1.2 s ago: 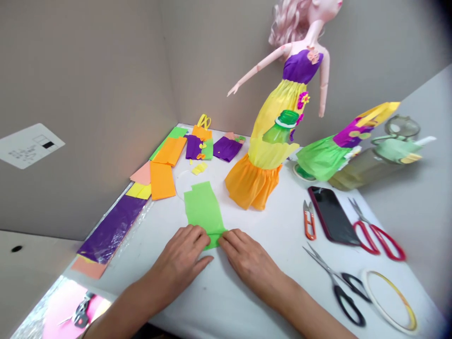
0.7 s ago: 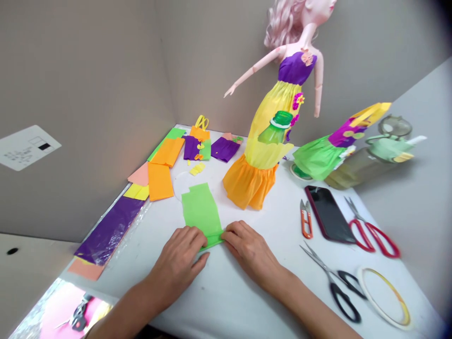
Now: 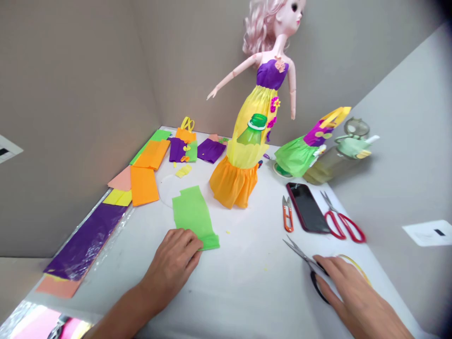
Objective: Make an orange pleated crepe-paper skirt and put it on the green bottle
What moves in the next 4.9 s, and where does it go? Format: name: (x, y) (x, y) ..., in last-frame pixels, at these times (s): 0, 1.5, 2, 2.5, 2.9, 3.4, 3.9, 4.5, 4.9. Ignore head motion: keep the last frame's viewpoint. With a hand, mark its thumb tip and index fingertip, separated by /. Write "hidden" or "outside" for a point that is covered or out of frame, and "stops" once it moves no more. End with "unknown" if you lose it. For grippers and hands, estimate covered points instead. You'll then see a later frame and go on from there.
black-handled scissors: (314, 267) (316, 267) (272, 273) (242, 273) (214, 272) (215, 273) (215, 274) (214, 278) (218, 278)
left hand: (197, 246)/(202, 252) (195, 246)/(200, 252) (196, 246)/(203, 253) (196, 248)/(201, 258) stops
right hand: (318, 281)/(312, 261) (328, 284)/(317, 264) (297, 290)/(272, 265) unknown

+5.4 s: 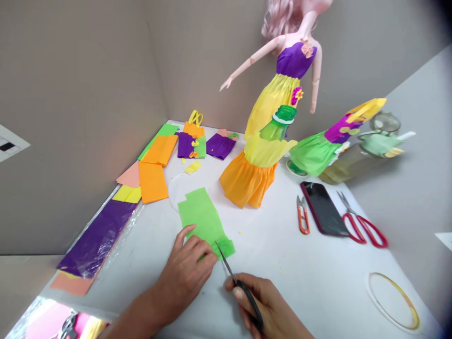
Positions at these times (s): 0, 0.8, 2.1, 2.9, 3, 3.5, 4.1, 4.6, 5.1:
green crepe-paper sheet: (203, 220) (203, 221) (205, 248) (210, 245) (210, 245) (210, 245) (210, 244) (210, 245) (205, 233)
black-handled scissors: (235, 282) (237, 283) (264, 247) (249, 238) (249, 237) (249, 238) (249, 237) (249, 241) (293, 247)
green crepe-paper strip: hidden hidden (224, 255) (229, 255) (229, 255) (229, 255) (229, 255) (229, 255) (267, 251)
left hand: (209, 255)/(213, 266) (209, 255)/(214, 265) (212, 234)/(213, 237) (225, 227)/(223, 237) (226, 228)/(224, 237) (226, 225)/(224, 236) (226, 225)/(223, 235) (226, 224)/(223, 235) (214, 207)/(215, 217)
right hand: (231, 281)/(226, 297) (233, 282)/(227, 298) (272, 265)/(266, 254) (261, 258)/(252, 245) (261, 258)/(253, 244) (260, 259)/(254, 245) (259, 257)/(253, 244) (267, 249)/(256, 247) (307, 257)/(289, 237)

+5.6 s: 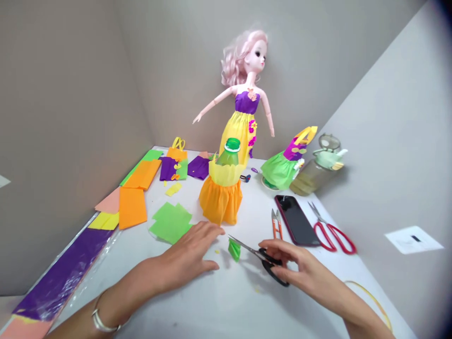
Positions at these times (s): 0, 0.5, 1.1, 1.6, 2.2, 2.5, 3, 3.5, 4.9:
black-handled scissors: (260, 255) (259, 255) (277, 239) (277, 235) stops
green crepe-paper strip: (234, 250) (236, 246) (228, 254) (233, 256) (226, 264) (225, 262) (229, 257) (226, 244) (232, 252)
left hand: (214, 266)/(227, 238) (218, 257)/(223, 227) (229, 258)/(225, 249) (219, 258)/(213, 255) (227, 260)/(221, 263) (221, 245)/(214, 251) (227, 246)/(219, 254) (211, 228)/(206, 235) (213, 255)/(214, 256)
right hand: (272, 266)/(260, 247) (268, 267)/(255, 250) (281, 252)/(276, 242) (239, 255)/(240, 261) (236, 263)/(231, 269) (252, 260)/(242, 266) (235, 261)/(237, 248) (246, 256)/(239, 250) (227, 265)/(224, 272)

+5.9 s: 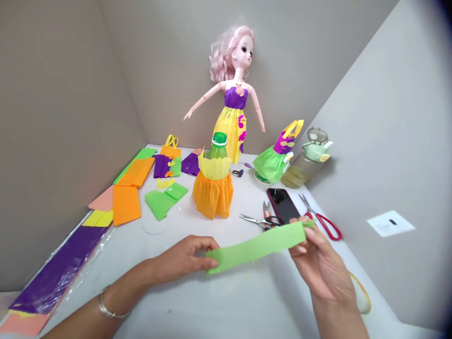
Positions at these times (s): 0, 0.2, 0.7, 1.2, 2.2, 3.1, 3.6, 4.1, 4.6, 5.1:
green crepe-paper strip: (258, 248) (237, 247) (209, 255) (202, 261) (199, 260) (222, 268) (215, 273) (214, 276) stops
left hand: (219, 266)/(219, 264) (190, 250)/(189, 252) (150, 241)/(146, 251) (151, 248)/(154, 253) (230, 269)/(231, 276) (201, 267)/(206, 273) (178, 278)/(183, 280) (170, 282)/(172, 285) (167, 286)/(166, 290) (166, 285)/(162, 295)
right hand: (299, 227)/(299, 222) (291, 239)/(290, 238) (260, 270)/(261, 271) (249, 279)/(245, 284) (260, 275)/(252, 274) (248, 274)/(241, 274) (247, 275)/(244, 283) (247, 276)/(244, 283) (247, 274)/(245, 284) (247, 272)/(249, 283)

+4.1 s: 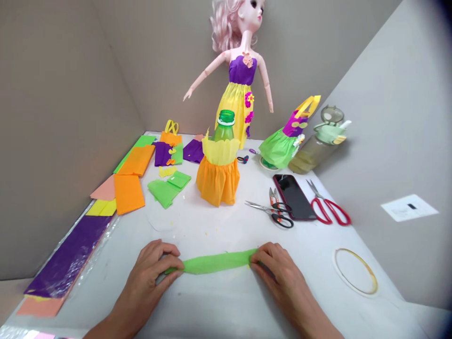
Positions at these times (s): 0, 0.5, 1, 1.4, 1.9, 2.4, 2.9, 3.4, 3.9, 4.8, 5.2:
left hand: (179, 268)/(180, 270) (176, 271)/(174, 275) (175, 271)/(171, 280) (175, 272)/(172, 280) (172, 270)/(167, 278) (176, 284)/(199, 288) (181, 286)/(215, 271) (174, 288)/(205, 278) (142, 300)/(176, 281) (168, 276)/(164, 283) (166, 273)/(167, 259)
right hand: (255, 261)/(251, 267) (254, 259)/(253, 268) (254, 257)/(256, 267) (255, 256)/(257, 267) (256, 257)/(256, 265) (255, 257)/(248, 267) (241, 277)/(223, 268) (257, 274)/(236, 266) (272, 269)/(248, 263) (251, 268)/(249, 267) (261, 255)/(261, 256)

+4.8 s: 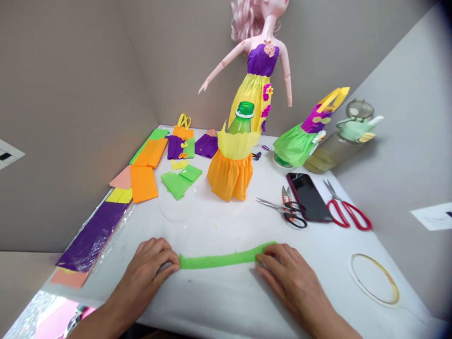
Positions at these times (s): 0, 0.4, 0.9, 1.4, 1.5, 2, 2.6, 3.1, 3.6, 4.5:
green crepe-paper strip: (230, 259) (233, 258) (210, 263) (195, 255) (194, 253) (194, 255) (194, 254) (195, 255) (211, 259) (234, 265)
left hand: (179, 263)/(175, 269) (177, 261)/(179, 247) (182, 264)/(180, 268) (177, 249)/(179, 252) (176, 246)/(178, 252) (170, 242)/(173, 249) (165, 244)/(174, 248) (169, 241)/(169, 245) (181, 252)/(188, 257) (193, 248)/(187, 256)
right hand: (261, 264)/(259, 262) (271, 252)/(271, 253) (210, 277)/(208, 259) (204, 254)/(205, 259) (204, 252)/(205, 257) (206, 256)/(206, 263) (206, 262)/(203, 264) (207, 261)/(203, 265) (219, 257)/(216, 253) (261, 266)/(260, 263)

